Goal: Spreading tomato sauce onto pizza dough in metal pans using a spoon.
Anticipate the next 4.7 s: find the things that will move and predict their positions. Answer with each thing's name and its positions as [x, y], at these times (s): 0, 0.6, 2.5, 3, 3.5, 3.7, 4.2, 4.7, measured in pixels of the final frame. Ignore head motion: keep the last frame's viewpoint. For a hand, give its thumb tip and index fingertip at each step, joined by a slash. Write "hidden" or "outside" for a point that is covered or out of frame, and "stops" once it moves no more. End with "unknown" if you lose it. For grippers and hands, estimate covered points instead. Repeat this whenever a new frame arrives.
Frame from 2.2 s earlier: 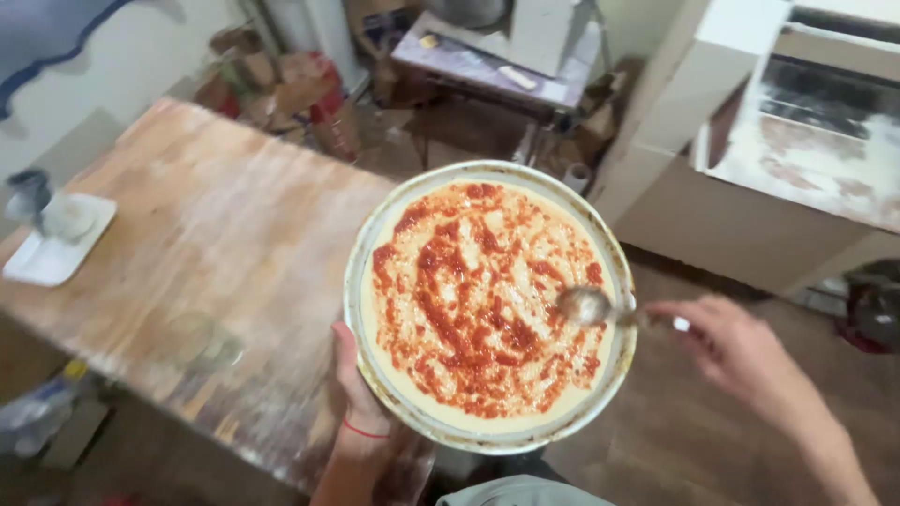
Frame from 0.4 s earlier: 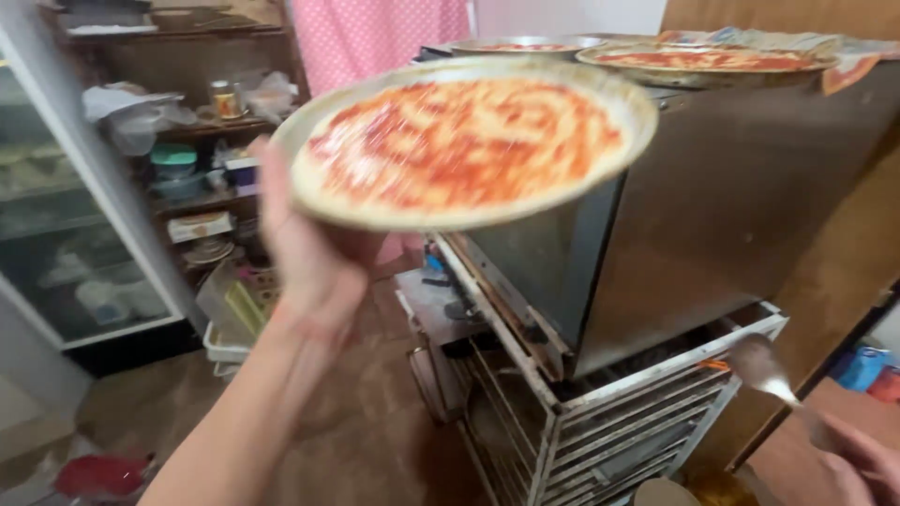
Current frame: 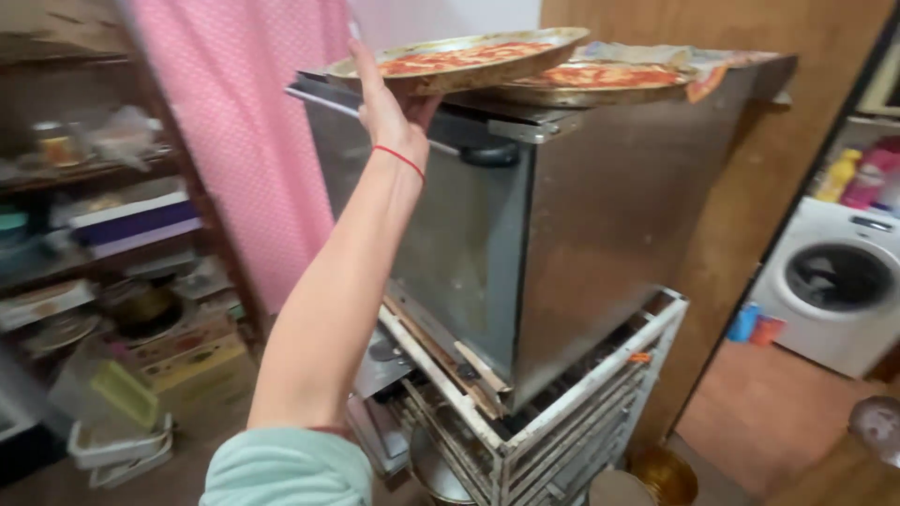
metal pizza pan with dough, stained rim: [458, 62] outside hidden hidden hidden hidden hidden hidden
left hand: [352, 46]/[398, 56] [491, 29]/[508, 47] unknown

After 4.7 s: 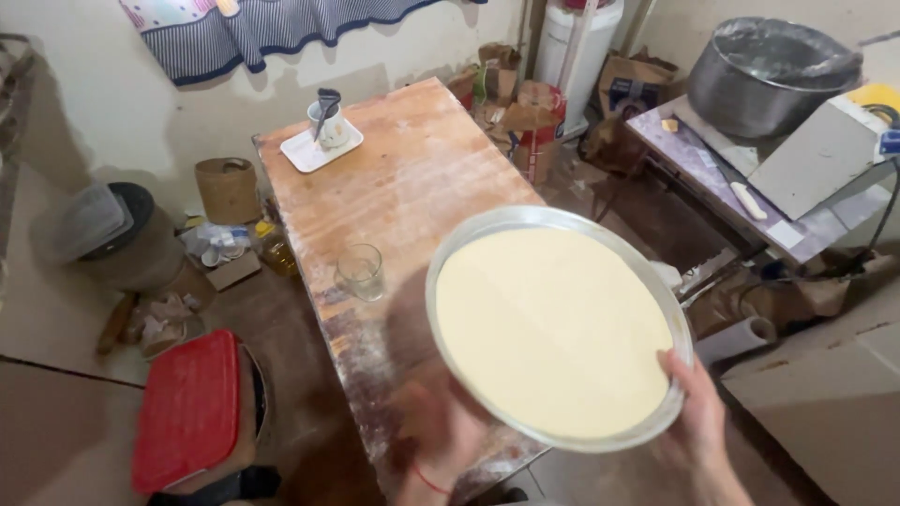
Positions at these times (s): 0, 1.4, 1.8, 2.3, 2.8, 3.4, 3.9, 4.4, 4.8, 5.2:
metal pizza pan with dough: [558, 327] [541, 368] [549, 371] [570, 356] [519, 336] [406, 348] [378, 358] [412, 353] [443, 349] [526, 339]
metal spoon: hidden hidden hidden hidden [665, 364] [620, 336] [627, 304] [594, 311] [619, 317] [557, 311]
left hand: [442, 354]/[503, 324] [437, 410]/[457, 383] [448, 404]/[461, 375] [471, 381]/[497, 351] [436, 401]/[451, 383] [330, 428]/[347, 393] [266, 442]/[302, 398] unknown
right hand: [667, 353]/[655, 334] [543, 351]/[535, 274] [528, 336]/[525, 261] [493, 373]/[495, 293] [540, 340]/[575, 289] [634, 349]/[652, 331] [651, 324]/[646, 310] [604, 319]/[595, 303] [647, 329]/[635, 312] [601, 327]/[577, 301]

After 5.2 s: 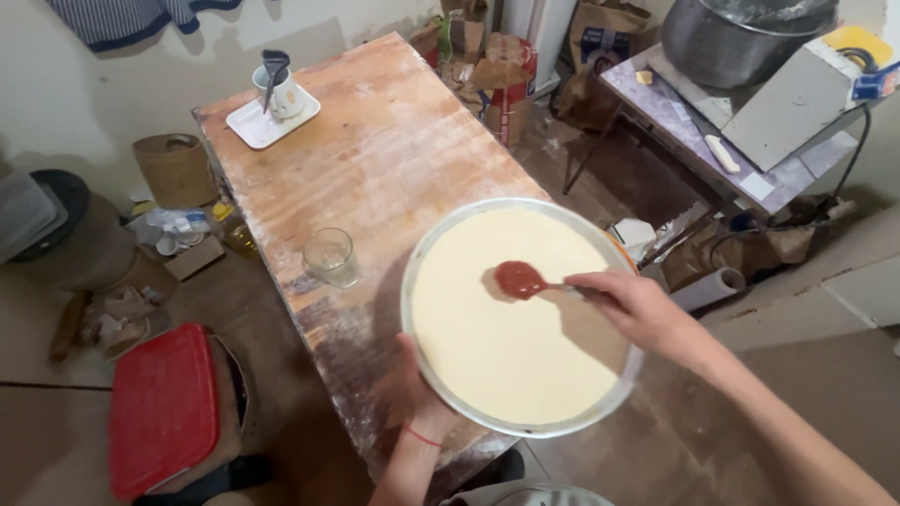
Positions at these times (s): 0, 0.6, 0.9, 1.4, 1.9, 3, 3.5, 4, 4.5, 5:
metal pizza pan with dough: [523, 318] [563, 330] [559, 330] [578, 322] [592, 321] [588, 333] [577, 326] [568, 327] [554, 315] [568, 343]
metal spoon: [554, 287] [542, 257] [560, 241] [570, 225] [570, 313] [580, 275] [623, 328] [655, 331] [587, 365] [586, 221]
left hand: [400, 340]/[448, 308] [414, 335]/[470, 308] [410, 330]/[466, 301] [406, 308]/[475, 273] [411, 271]/[480, 258] [413, 233]/[493, 239] [403, 231]/[481, 235] [397, 236]/[482, 241] [386, 240]/[464, 241] [405, 259]/[483, 260]
right hand: [600, 301]/[575, 275] [591, 289]/[559, 262] [610, 281]/[587, 241] [619, 252]/[589, 226] [621, 336]/[578, 317] [649, 291]/[613, 284] [677, 324]/[630, 321] [704, 328]/[667, 328] [644, 345]/[590, 323] [632, 247]/[605, 218]

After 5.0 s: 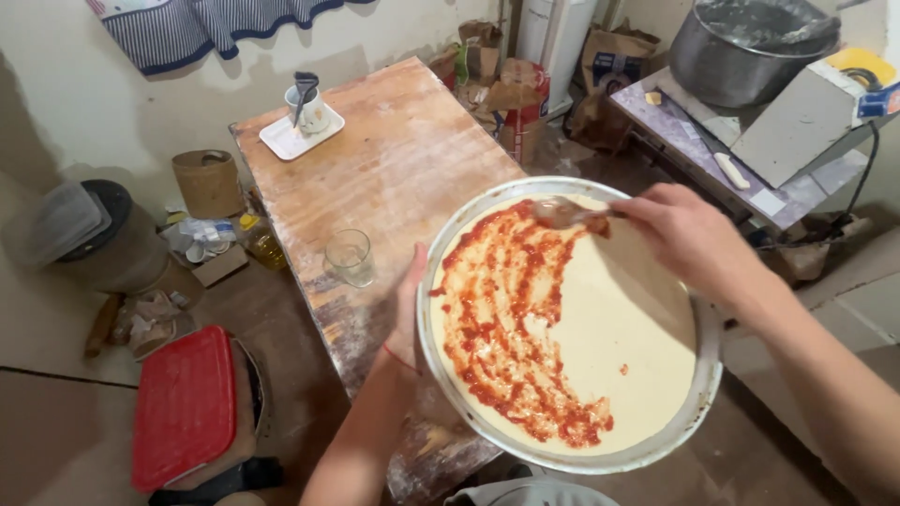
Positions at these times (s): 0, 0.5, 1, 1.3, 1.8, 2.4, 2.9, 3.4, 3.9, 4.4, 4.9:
metal pizza pan with dough: [570, 325] [398, 329] [361, 351] [425, 330] [520, 343] [532, 358] [490, 334] [491, 328] [487, 332] [506, 346] [524, 343]
metal spoon: [588, 214] [638, 258] [613, 312] [643, 296] [612, 252] [551, 218] [618, 303] [595, 262] [614, 329] [571, 248] [570, 309]
left hand: [420, 243]/[491, 248] [263, 366]/[307, 325] [227, 423]/[269, 378] [301, 363]/[342, 325] [368, 323]/[426, 301] [371, 324]/[434, 308] [330, 337]/[390, 307] [328, 332]/[391, 296] [328, 329]/[389, 298] [345, 319]/[410, 297] [363, 303]/[430, 278]
right hand: [631, 238]/[606, 212] [679, 268]/[656, 251] [632, 318]/[623, 306] [682, 309]/[666, 290] [697, 274]/[658, 250] [597, 216]/[572, 203] [694, 307]/[644, 289] [663, 289]/[627, 260] [676, 334]/[637, 319] [629, 264]/[593, 240] [625, 292]/[596, 288]

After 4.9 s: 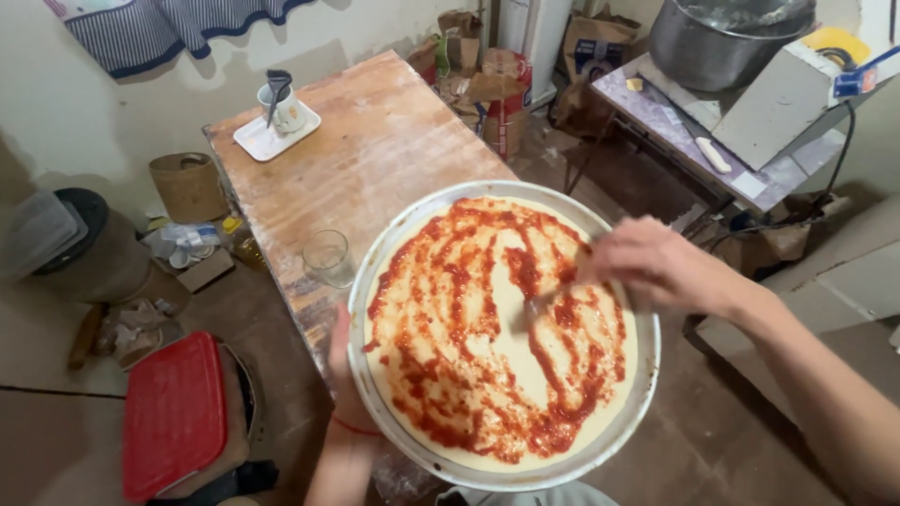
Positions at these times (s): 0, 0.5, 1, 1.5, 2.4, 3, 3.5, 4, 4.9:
metal pizza pan with dough: [503, 335] [502, 322] [525, 329] [531, 327] [491, 312] [549, 323] [417, 347] [431, 365] [457, 359]
metal spoon: [551, 298] [576, 360] [560, 249] [550, 289] [598, 366] [640, 305] [618, 274] [570, 276] hidden
left hand: [336, 302]/[407, 273] [346, 289]/[410, 267] [366, 284]/[434, 266] [375, 273]/[440, 263] [347, 284]/[405, 265] [409, 270]/[469, 262] [278, 356]/[326, 324] [273, 358]/[334, 330] [311, 320]/[369, 306]
right hand: [606, 279]/[577, 276] [658, 347]/[594, 333] [616, 278]/[587, 243] [619, 291]/[564, 270] [657, 382]/[622, 352] [703, 336]/[670, 295] [647, 300]/[635, 283] [588, 279]/[580, 265] [561, 296]/[565, 285]

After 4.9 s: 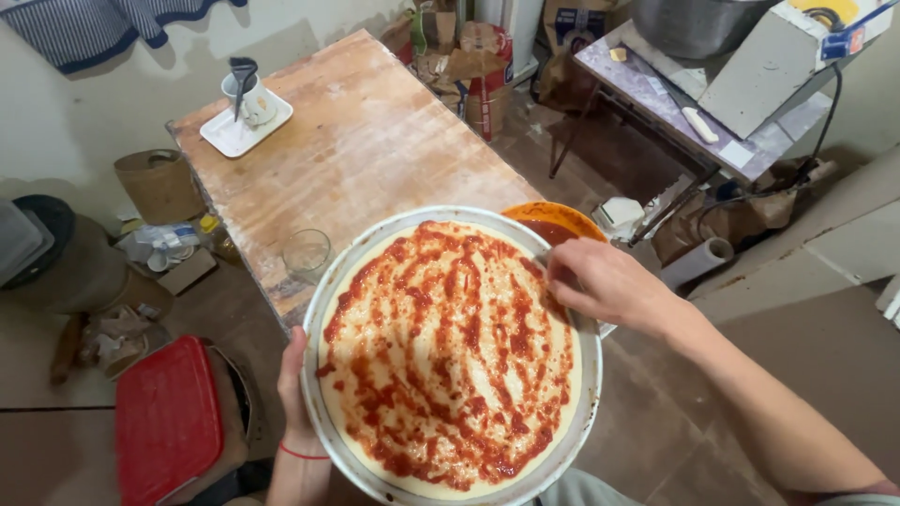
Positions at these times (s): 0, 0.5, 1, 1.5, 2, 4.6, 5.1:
metal pizza pan with dough: [451, 358] [455, 363] [470, 361] [559, 353] outside hidden hidden
left hand: [295, 330]/[356, 310] [302, 329]/[365, 305] [315, 324]/[371, 306] [402, 288]/[462, 277] [817, 284]/outside unknown
right hand: [553, 288]/[557, 275] [556, 260]/[533, 247] [583, 264]/[555, 237] [752, 303]/[726, 267] outside unknown

